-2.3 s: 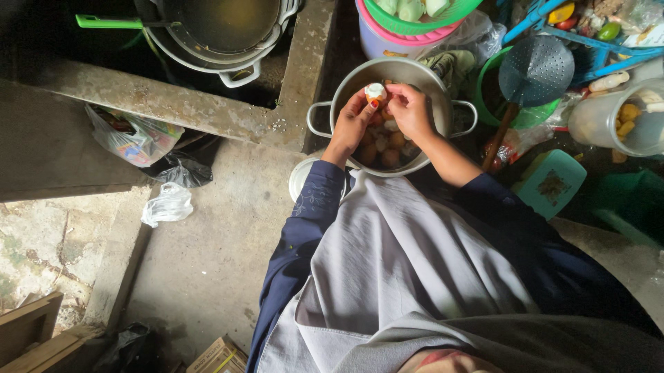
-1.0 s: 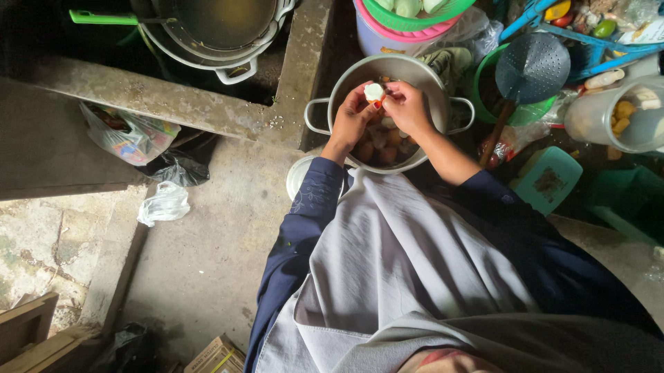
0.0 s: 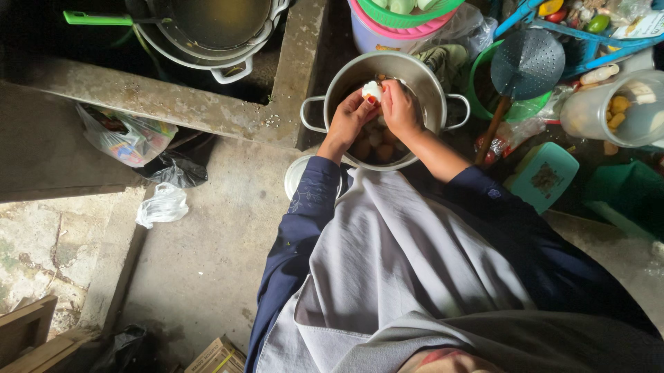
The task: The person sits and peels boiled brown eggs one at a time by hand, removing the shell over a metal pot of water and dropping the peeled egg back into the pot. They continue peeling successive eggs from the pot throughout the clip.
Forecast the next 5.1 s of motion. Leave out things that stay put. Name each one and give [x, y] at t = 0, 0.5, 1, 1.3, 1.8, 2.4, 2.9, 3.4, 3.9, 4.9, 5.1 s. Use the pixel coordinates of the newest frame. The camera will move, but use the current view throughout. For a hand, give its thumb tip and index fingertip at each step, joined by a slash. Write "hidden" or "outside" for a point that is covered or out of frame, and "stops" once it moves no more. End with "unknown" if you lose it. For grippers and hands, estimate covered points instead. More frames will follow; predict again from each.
partly peeled white boiled egg: [371, 92] [373, 89] [381, 88] [382, 82] [381, 80] [380, 76] [385, 74] [383, 76] [389, 79] stops
left hand: [373, 96]/[377, 83] [371, 93]/[374, 80] [375, 90]/[383, 79] [381, 85]/[384, 73] [379, 82]/[381, 64] [379, 75]/[383, 62] [387, 75]/[391, 59] [388, 72]/[394, 58] [398, 81]/[398, 61] [395, 82]/[397, 61] [392, 76]/[397, 62]
right hand: [383, 89]/[383, 82] [385, 85]/[384, 78] [396, 76]/[391, 72] [405, 76]/[402, 67] [396, 77]/[397, 72] [398, 76]/[398, 72] [400, 70]/[399, 66] [406, 70]/[405, 61] [405, 74]/[407, 63] [403, 81]/[406, 74] [400, 83]/[405, 77]

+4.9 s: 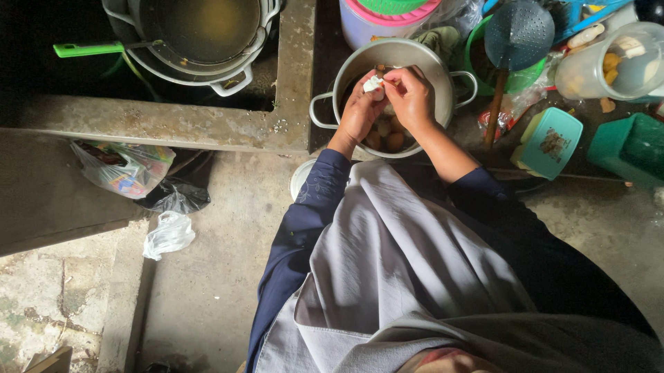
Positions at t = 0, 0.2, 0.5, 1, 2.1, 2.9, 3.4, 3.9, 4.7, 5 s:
partly peeled white boiled egg: [373, 86] [372, 87] [370, 87] [371, 87] [379, 88] [371, 49] hidden hidden hidden hidden
left hand: [379, 85]/[378, 65] [375, 80]/[379, 66] [370, 78]/[375, 65] [375, 81]/[378, 68] [383, 87]/[382, 72] [377, 45]/[377, 33] unknown
right hand: [386, 84]/[388, 77] [384, 86]/[388, 79] [396, 80]/[394, 68] [384, 89]/[382, 77] [393, 85]/[390, 75] [409, 87]/[405, 78] [400, 115]/[395, 114] [387, 115]/[390, 110] [410, 142]/[406, 137] [399, 115]/[399, 111]

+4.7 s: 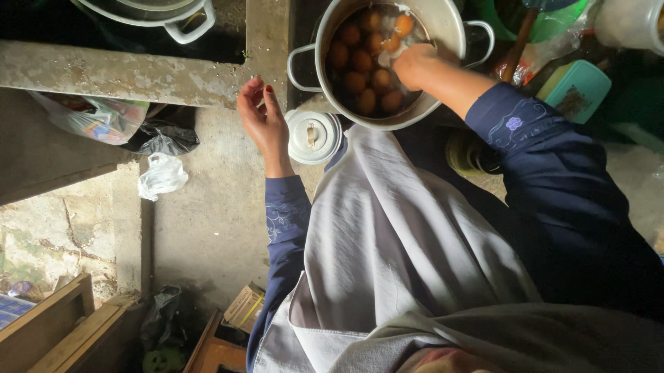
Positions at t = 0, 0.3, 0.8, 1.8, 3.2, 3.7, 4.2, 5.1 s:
brown boiled egg: hidden [405, 25] [398, 34] [378, 36] [379, 32] [376, 28] stops
left hand: [269, 89]/[258, 81] [273, 81]/[263, 73] [295, 72]/[286, 62] [378, 39]/[377, 14] [374, 24]/[379, 4] [370, 21]/outside stops
right hand: [413, 84]/[410, 76] [403, 51]/[404, 44] [400, 46]/[396, 21] [394, 47]/[390, 20] [397, 31]/[394, 17] [404, 19]/[394, 3] [394, 21]/[389, 11] [388, 20]/[384, 8]

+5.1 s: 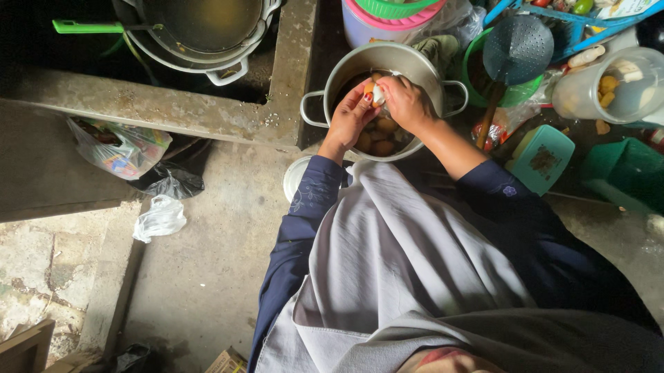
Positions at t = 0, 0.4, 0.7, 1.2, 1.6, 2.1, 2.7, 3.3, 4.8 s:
left hand: [370, 93]/[373, 77] [363, 95]/[367, 75] [362, 95]/[365, 75] [364, 94]/[368, 75] [362, 95]/[370, 76] [364, 94]/[373, 78] [363, 93]/[373, 77] [359, 88]/[365, 73] [358, 84]/[361, 73]
right hand: [384, 89]/[381, 80] [394, 79]/[389, 71] [376, 94]/[375, 84] [385, 87]/[382, 82] [395, 90]/[387, 82] [394, 84]/[386, 78] [383, 83]/[380, 79] [376, 84]/[372, 80] [375, 85]/[371, 81]

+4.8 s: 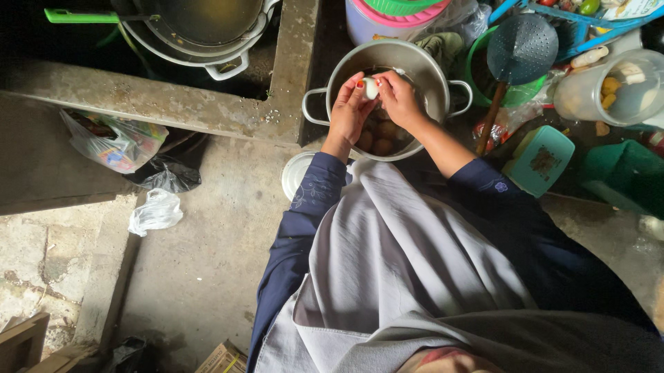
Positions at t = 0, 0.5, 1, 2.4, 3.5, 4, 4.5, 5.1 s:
left hand: [360, 81]/[363, 69] [354, 80]/[360, 67] [362, 82]/[368, 70] [358, 83]/[362, 68] [366, 84]/[370, 69] [371, 88]/[377, 74] [365, 86]/[369, 70] [362, 84]/[364, 71]
right hand: [377, 82]/[373, 77] [389, 74]/[382, 72] [375, 81]/[372, 79] [392, 84]/[384, 72] [376, 83]/[374, 76] [384, 79]/[385, 78] [372, 87]/[372, 81] [382, 77]/[378, 74]

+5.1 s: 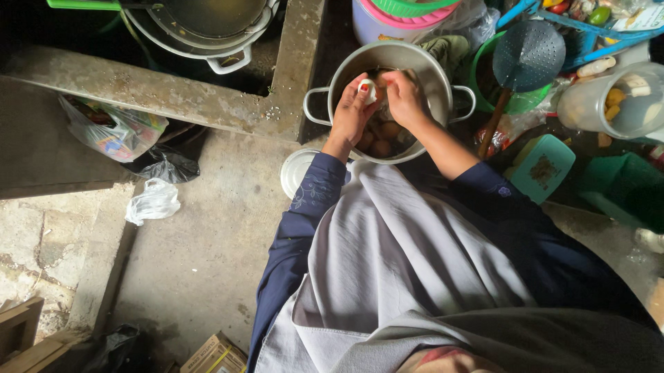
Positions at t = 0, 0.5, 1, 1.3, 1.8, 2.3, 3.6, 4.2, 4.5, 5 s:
left hand: [366, 83]/[369, 70] [363, 82]/[365, 69] [372, 85]/[373, 70] [368, 83]/[372, 70] [364, 83]/[364, 71] [365, 84]/[371, 70] [381, 97]/[383, 81] [376, 97]/[376, 80] [376, 97]/[375, 80] [358, 91]/[373, 79]
right hand: [386, 77]/[382, 74] [384, 82]/[379, 75] [380, 88]/[379, 79] [388, 82]/[384, 73] [376, 86]/[376, 82] [389, 81]/[385, 75] [386, 86]/[387, 82] [391, 86]/[387, 77] [386, 85]/[380, 80] [388, 81]/[381, 77]

